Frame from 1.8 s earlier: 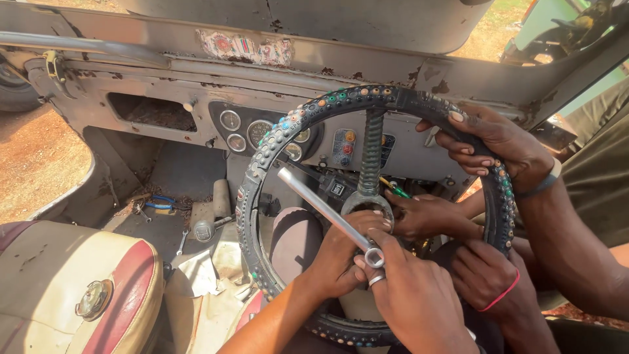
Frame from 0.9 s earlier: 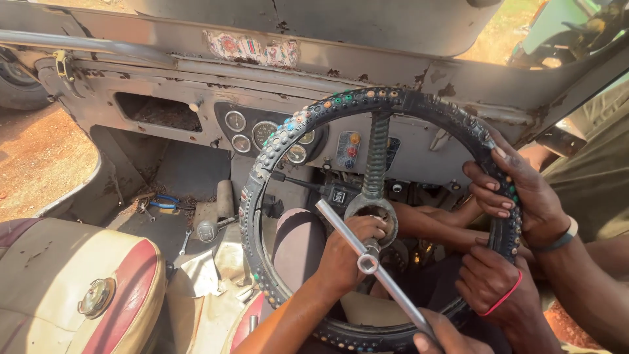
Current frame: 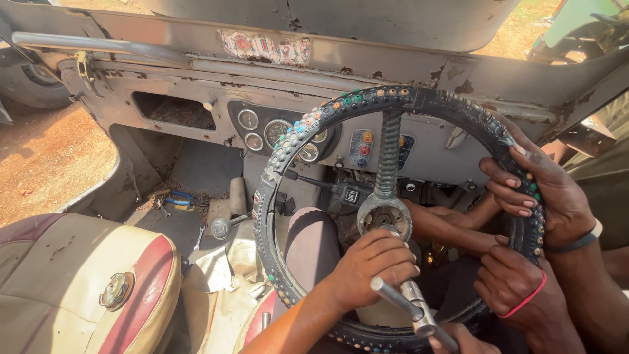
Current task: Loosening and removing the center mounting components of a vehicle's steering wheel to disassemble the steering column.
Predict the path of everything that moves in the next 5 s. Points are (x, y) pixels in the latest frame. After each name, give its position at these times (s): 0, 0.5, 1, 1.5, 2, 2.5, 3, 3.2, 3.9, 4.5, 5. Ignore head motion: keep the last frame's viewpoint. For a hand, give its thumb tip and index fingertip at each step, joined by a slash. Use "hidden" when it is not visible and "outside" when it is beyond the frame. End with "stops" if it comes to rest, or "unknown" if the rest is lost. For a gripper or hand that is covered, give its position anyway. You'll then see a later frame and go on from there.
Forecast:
chrome T-handle socket wrench: (415, 307) (414, 337) (437, 294) (395, 331) hidden hidden hidden hidden (394, 274) (386, 280) (388, 277)
steering wheel with beaded cover: (384, 219) (384, 219) (384, 219) (384, 219) (384, 219) (384, 219) (384, 219) (384, 219) (388, 226) stops
left hand: (405, 273)/(411, 264) (385, 340)/(398, 328) (266, 183)/(258, 167) (286, 180)/(287, 169) (284, 168)/(289, 170) (285, 166)/(289, 170) (285, 156)/(293, 161) (267, 195)/(279, 189) (283, 260)/(253, 237) (319, 304)/(311, 266) (343, 286)/(359, 285)
right hand: (486, 261)/(493, 262) (492, 271)/(494, 274) (492, 270)/(491, 267) (473, 291)/(475, 286) (483, 273)/(488, 268) (471, 294)/(472, 295) (528, 167)/(499, 128) (526, 167)/(497, 127) (537, 176)/(507, 134) (525, 175)/(496, 134) (397, 296)/(399, 279)

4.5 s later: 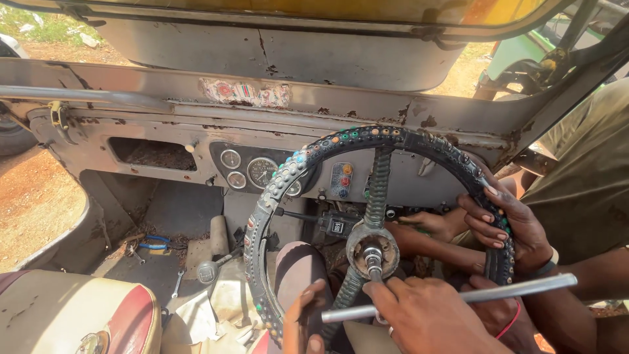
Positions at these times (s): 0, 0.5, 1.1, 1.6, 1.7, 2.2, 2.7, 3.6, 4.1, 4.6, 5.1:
chrome T-handle socket wrench: (378, 297) (380, 293) (392, 299) (385, 297) (382, 296) (385, 293) (380, 296) (384, 294) (379, 300) (371, 292) (371, 287)
steering wheel with beaded cover: (372, 252) (378, 249) (382, 249) (388, 242) stops
left hand: (315, 326)/(305, 289) (339, 304)/(353, 303) (340, 284)/(359, 288) (337, 268)/(371, 280) (334, 263)/(371, 278) (359, 257)/(381, 274) (378, 251)/(389, 284) (383, 251)/(388, 283) (401, 260)/(389, 292) (411, 261)/(382, 291) (410, 260)/(383, 286)
right hand: (493, 191)/(466, 156) (390, 312)/(391, 294) (492, 305)/(501, 290) (458, 327)/(465, 297) (454, 327)/(462, 305) (457, 321)/(462, 304) (448, 330)/(452, 315) outside (443, 326)/(455, 339) (443, 326)/(451, 336) (452, 290)/(466, 310)

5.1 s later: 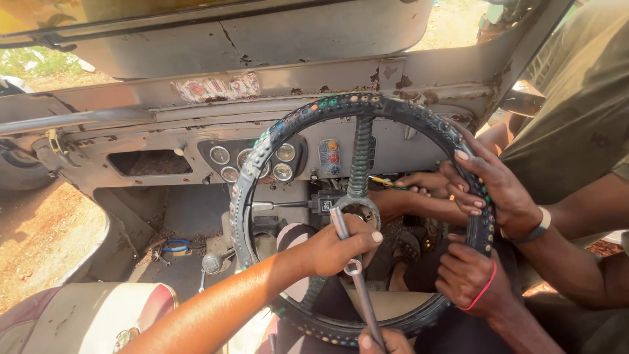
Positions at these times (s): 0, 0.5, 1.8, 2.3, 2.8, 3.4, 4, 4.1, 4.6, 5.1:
chrome T-handle socket wrench: (354, 268) (368, 270) (354, 280) (360, 268) (368, 270) (367, 266) (367, 269) (368, 272) (364, 248) (369, 253)
steering wheel with beaded cover: (355, 216) (355, 216) (355, 216) (355, 216) (355, 216) (355, 216) (348, 226) (352, 230) (350, 215) (354, 218)
left hand: (376, 238)/(357, 267) (366, 231)/(367, 264) (325, 286)/(350, 276) (339, 289)/(362, 264) (347, 261)/(362, 263) (353, 257)/(362, 261) (327, 286)/(337, 288) (335, 276)/(339, 282) (285, 258)/(306, 267) (279, 248)/(298, 263)
right hand: (442, 256)/(458, 273) (448, 266)/(457, 271) (402, 248)/(406, 217) (401, 221)/(394, 176) (419, 224)/(442, 193) (419, 220)/(446, 201) (412, 229)/(431, 195) (412, 227)/(427, 192) (432, 195)/(468, 167) (433, 209)/(465, 183)

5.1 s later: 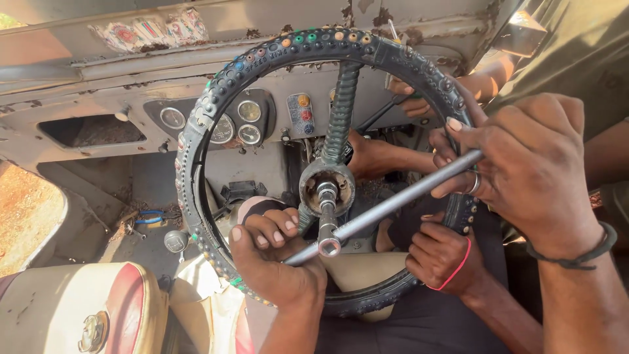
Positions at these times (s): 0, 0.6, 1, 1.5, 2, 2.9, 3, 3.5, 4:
chrome T-handle socket wrench: (342, 233) (342, 240) (337, 243) (339, 245) (342, 245) (341, 255) (334, 253) (335, 255) (339, 255)
left hand: (233, 230)/(259, 246) (238, 196)/(251, 217) (219, 235)/(250, 235) (283, 223)/(322, 228) (291, 223)/(326, 231) (288, 226)/(323, 243) (288, 227)/(322, 243) (287, 231)/(322, 246) (293, 228)/(327, 244)
right hand: (422, 176)/(465, 141) (457, 233)/(491, 219) (466, 229)/(495, 212) (450, 228)/(498, 213) (439, 223)/(490, 209) (447, 179)/(439, 158) (440, 116)/(414, 99) (437, 112)/(408, 73) (427, 206)/(452, 191)

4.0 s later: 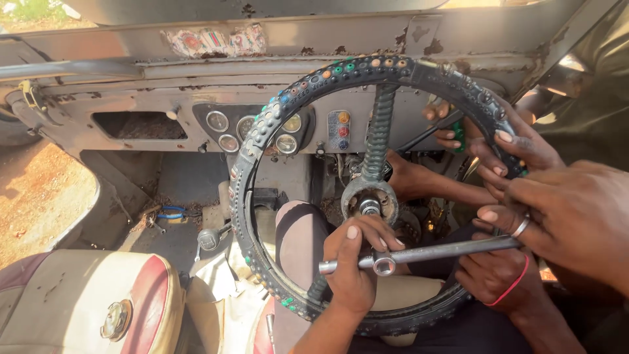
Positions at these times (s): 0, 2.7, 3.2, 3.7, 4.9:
chrome T-handle socket wrench: (390, 260) (372, 231) (374, 222) (377, 209) (351, 233)
right hand: (481, 220)/(505, 208) (506, 179)/(518, 155) unknown

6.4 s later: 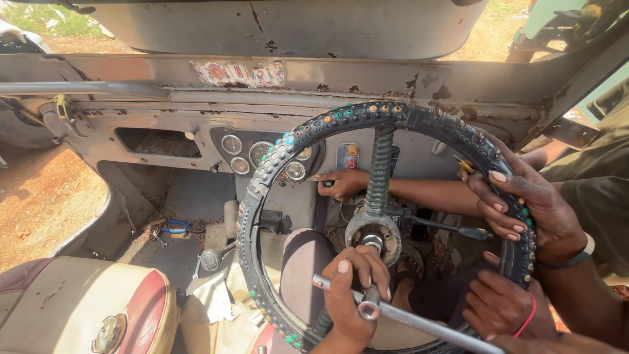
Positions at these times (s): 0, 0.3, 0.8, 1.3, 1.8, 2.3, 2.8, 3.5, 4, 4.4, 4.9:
chrome T-handle socket wrench: (374, 306) (381, 316) (380, 311) (373, 295) (361, 265) (357, 239) (362, 258) (367, 254) (361, 262) (361, 265) (354, 260)
left hand: (345, 262)/(365, 280) (363, 269)/(374, 289) (359, 262)/(378, 282) (357, 242)/(368, 270) (354, 239)/(363, 233) (341, 267)/(354, 270) unknown
right hand: (497, 175)/(471, 134) (498, 184)/(471, 139) (503, 183)/(477, 140) (501, 179)/(480, 137) (486, 180)/(474, 142) (487, 174)/(474, 139) (433, 166)/(422, 167) (421, 157)/(426, 158) (478, 167)/(454, 129) (478, 172)/(457, 131) (483, 170)/(462, 133)

